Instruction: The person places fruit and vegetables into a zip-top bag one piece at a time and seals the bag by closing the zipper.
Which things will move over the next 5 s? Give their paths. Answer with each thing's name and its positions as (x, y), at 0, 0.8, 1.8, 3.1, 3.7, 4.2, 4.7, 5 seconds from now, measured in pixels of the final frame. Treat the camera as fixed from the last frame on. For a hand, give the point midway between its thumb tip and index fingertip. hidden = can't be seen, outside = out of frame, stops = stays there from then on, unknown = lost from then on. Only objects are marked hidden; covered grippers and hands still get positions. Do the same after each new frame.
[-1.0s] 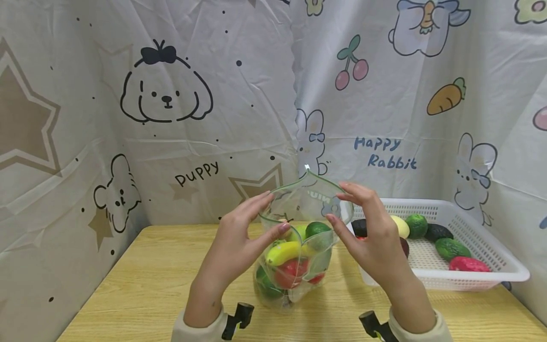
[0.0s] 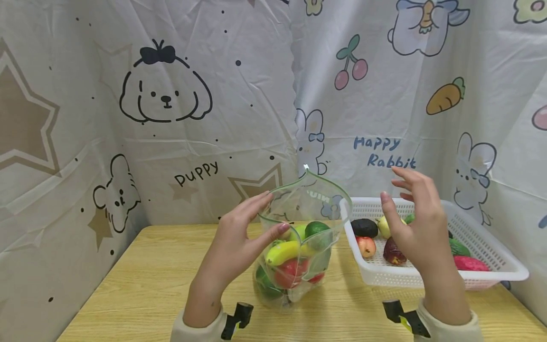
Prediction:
dark purple cabbage: (394, 251) (394, 251) (392, 252) (392, 253) (390, 252) (392, 230) (397, 188) (379, 178)
right hand: (377, 183) (379, 203) (378, 255) (378, 255) (374, 254) (375, 231) (380, 191) (364, 188)

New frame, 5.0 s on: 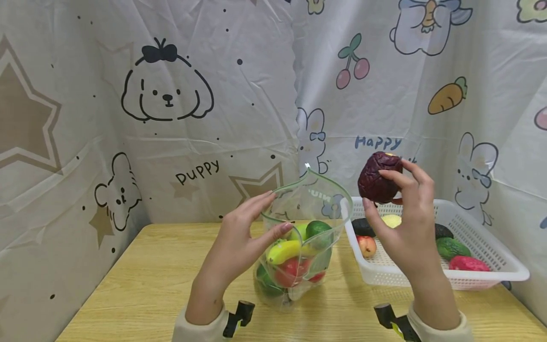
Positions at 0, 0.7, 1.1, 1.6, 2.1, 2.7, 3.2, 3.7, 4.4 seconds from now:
dark purple cabbage: (380, 178) (344, 186) (339, 188) (311, 261) stops
right hand: (365, 188) (332, 199) (329, 200) (330, 199) (330, 199) (349, 193) (360, 192) (357, 203) (351, 238)

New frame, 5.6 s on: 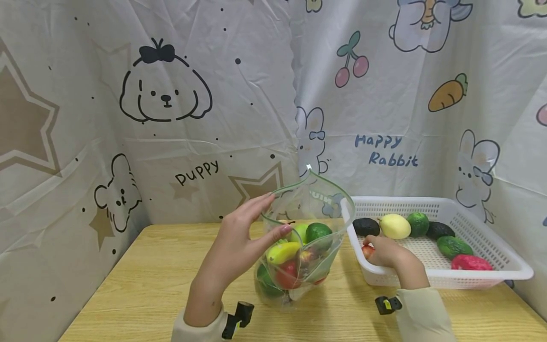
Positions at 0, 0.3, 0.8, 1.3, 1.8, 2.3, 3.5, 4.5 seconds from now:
red-yellow peach: (368, 251) (368, 251) (368, 251) (369, 245) (371, 211) (368, 196) (329, 202) (328, 204)
right hand: (356, 248) (357, 248) (358, 251) (357, 245) (356, 210) (354, 194) (320, 206) (319, 206)

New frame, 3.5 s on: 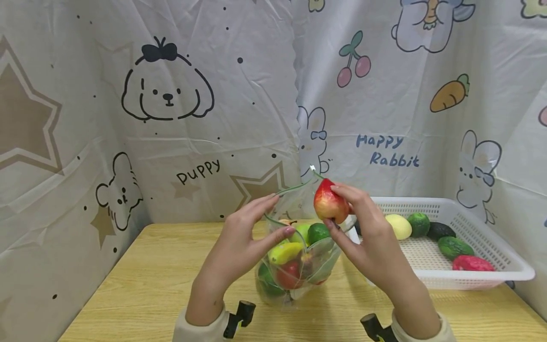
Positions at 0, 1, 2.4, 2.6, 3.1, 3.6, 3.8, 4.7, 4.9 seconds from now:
red-yellow peach: (332, 201) (331, 203) (292, 228) stops
wrinkled pink-red vegetable: (473, 265) (473, 265) (473, 265) (473, 265) (473, 265) (473, 265) (473, 265) (473, 265) (462, 265)
right hand: (322, 206) (321, 206) (346, 195) (357, 198) (357, 259) (358, 262) (356, 262) (377, 240) unknown

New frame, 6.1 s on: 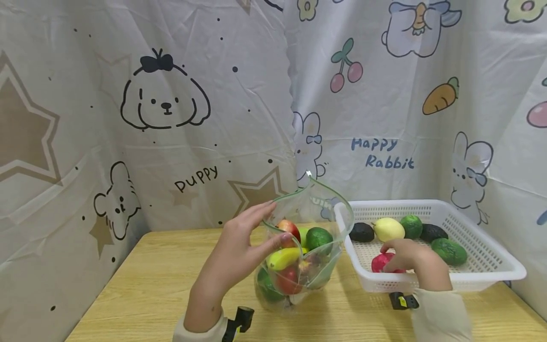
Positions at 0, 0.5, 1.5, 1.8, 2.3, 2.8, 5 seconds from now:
wrinkled pink-red vegetable: (387, 264) (385, 255) (346, 196) (338, 199) (331, 201) (298, 234) (298, 234)
right hand: (372, 260) (371, 246) (346, 201) (336, 204) (328, 207) (327, 205) (423, 244)

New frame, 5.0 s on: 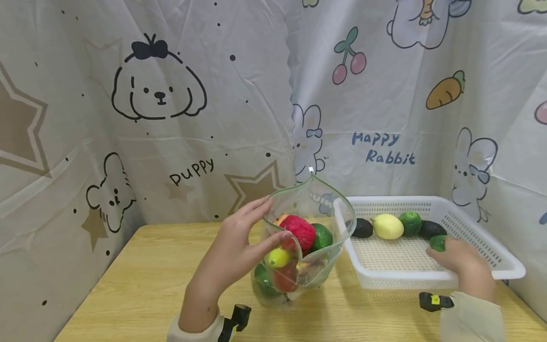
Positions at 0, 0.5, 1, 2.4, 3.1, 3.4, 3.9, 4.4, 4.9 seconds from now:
bumpy green oblong fruit: (443, 245) (444, 248) hidden (400, 255) (396, 256) (396, 235) (391, 186) (339, 203) (324, 236)
right hand: (422, 241) (417, 245) (406, 245) (383, 249) (377, 250) (378, 229) (377, 188) (332, 205) (334, 204)

